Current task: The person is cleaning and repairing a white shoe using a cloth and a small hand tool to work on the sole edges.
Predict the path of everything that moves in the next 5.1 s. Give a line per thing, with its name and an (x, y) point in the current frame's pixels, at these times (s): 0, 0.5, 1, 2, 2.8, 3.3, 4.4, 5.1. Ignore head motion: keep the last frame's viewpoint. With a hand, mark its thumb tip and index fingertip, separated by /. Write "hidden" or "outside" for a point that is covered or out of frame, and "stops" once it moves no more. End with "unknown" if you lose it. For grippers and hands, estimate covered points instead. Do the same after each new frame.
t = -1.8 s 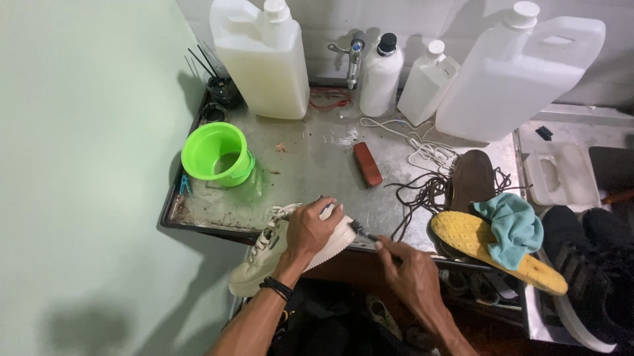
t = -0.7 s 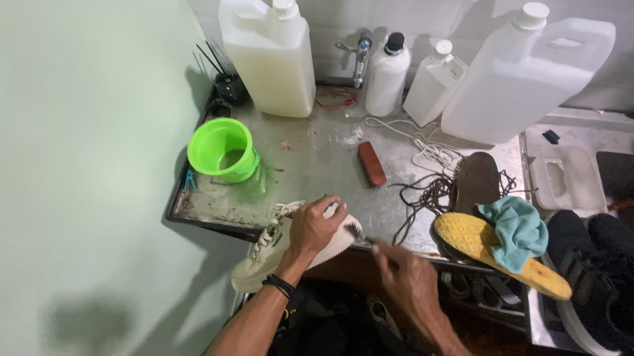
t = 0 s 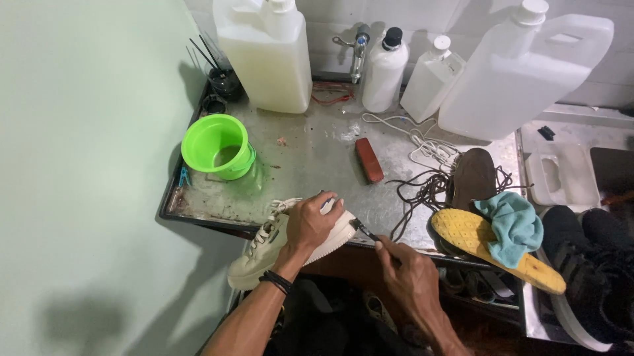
small black brush: (371, 234) (370, 232) (367, 232) (372, 232) (361, 245) (275, 151) (227, 144) (382, 219)
left hand: (339, 202)/(336, 200) (340, 202)/(336, 200) (340, 202)/(336, 201) (340, 202)/(335, 199) (339, 201)/(337, 199) (335, 210)/(326, 214) (339, 231)/(334, 226) (341, 209)/(338, 202)
right hand: (380, 248)/(379, 237) (377, 243)/(378, 232) (377, 243)/(376, 237) (380, 242)/(379, 241) (369, 258)/(368, 246) (290, 165)/(285, 161) (240, 147)/(243, 146) (391, 234)/(391, 224)

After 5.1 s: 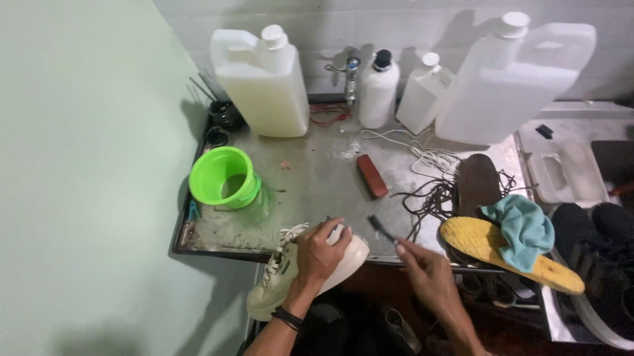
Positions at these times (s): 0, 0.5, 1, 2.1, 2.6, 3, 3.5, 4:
small black brush: (387, 234) (373, 265) (373, 262) (378, 259) (371, 261) (379, 258) (381, 256) (374, 261)
right hand: (398, 250)/(397, 238) (385, 278)/(376, 262) (384, 278)/(378, 260) (383, 271)/(380, 258) (378, 278)/(375, 259) (385, 271)/(383, 258) (388, 270)/(383, 257) (384, 279)/(380, 258)

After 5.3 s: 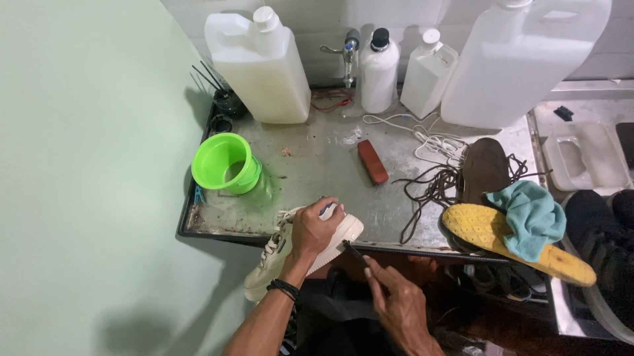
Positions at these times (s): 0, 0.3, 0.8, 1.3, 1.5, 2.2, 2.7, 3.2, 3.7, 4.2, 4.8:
small black brush: (360, 257) (369, 247) (375, 239) (370, 237) (358, 247) (359, 252) (358, 253) (362, 249) (364, 248) (371, 243) (359, 253)
right hand: (368, 275)/(364, 257) (377, 266)/(378, 249) (385, 255)/(384, 242) (379, 249)/(375, 237) (370, 262)/(365, 246) (367, 271)/(365, 253) (369, 271)/(369, 253) (372, 267)/(371, 250) (373, 263)/(372, 248) (377, 260)/(377, 244) (367, 272)/(366, 253)

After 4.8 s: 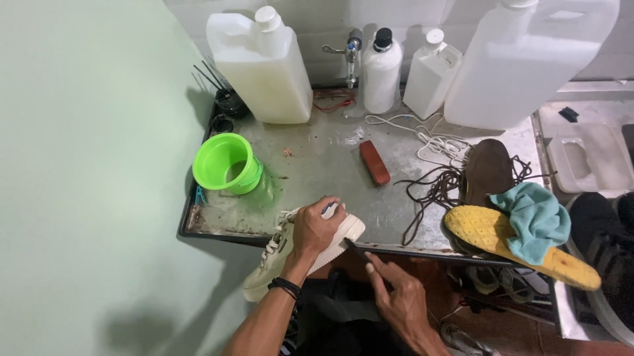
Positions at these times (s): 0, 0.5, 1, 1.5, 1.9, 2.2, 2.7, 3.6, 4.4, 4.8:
small black brush: (361, 254) (371, 242) (377, 235) (374, 233) (379, 234) (372, 237) (372, 242) (372, 248) (372, 248) (377, 242)
right hand: (369, 273)/(368, 255) (380, 255)/(380, 243) (384, 243)/(383, 236) (381, 242)/(381, 232) (384, 243)/(381, 237) (377, 248)/(377, 241) (379, 251)/(375, 242) (379, 257)/(377, 247) (378, 256)/(377, 247) (383, 252)/(382, 245)

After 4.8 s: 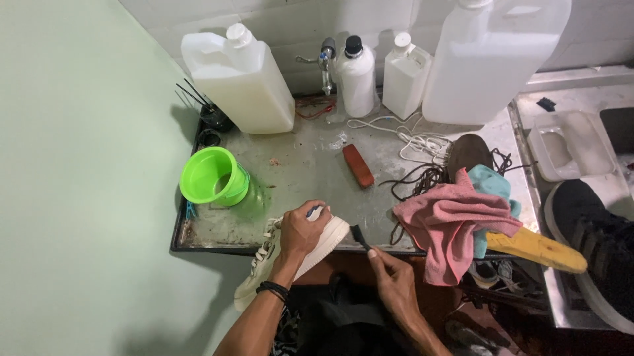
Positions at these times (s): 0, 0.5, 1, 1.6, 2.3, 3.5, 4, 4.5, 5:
small black brush: (365, 244) (360, 248) (356, 249) (351, 253) (353, 247) (355, 243) (351, 250) stops
right hand: (370, 253)/(370, 247) (366, 257)/(365, 248) (362, 261)/(362, 251) (359, 268)/(357, 254) (362, 265)/(355, 247) (365, 249)/(356, 242) (362, 261)/(358, 246) (359, 263)/(352, 250) (361, 266)/(355, 250)

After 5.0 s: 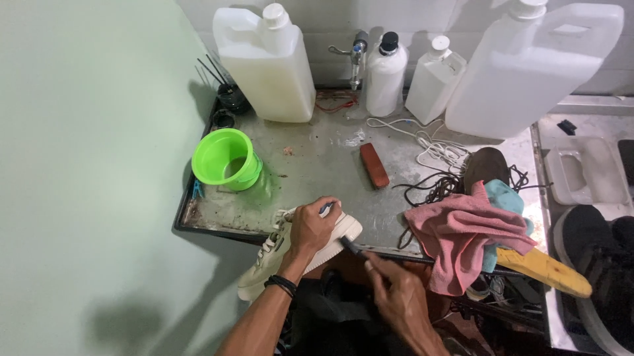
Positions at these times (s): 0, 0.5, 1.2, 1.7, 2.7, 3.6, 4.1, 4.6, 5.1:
small black brush: (358, 252) (363, 250) (388, 233) (396, 213) hidden (373, 231) (363, 239) (362, 240) (374, 236)
left hand: (338, 204)/(337, 207) (337, 205)/(337, 206) (337, 203)/(337, 204) (343, 197)/(340, 201) (298, 205)/(291, 190) (343, 198)/(343, 199) stops
right hand: (370, 268)/(365, 251) (372, 267)/(368, 251) (396, 248)/(394, 235) (403, 237)/(399, 224) (235, 169)/(237, 170) (380, 247)/(376, 232) (370, 255)/(368, 239) (369, 256)/(371, 243) (379, 250)/(377, 239)

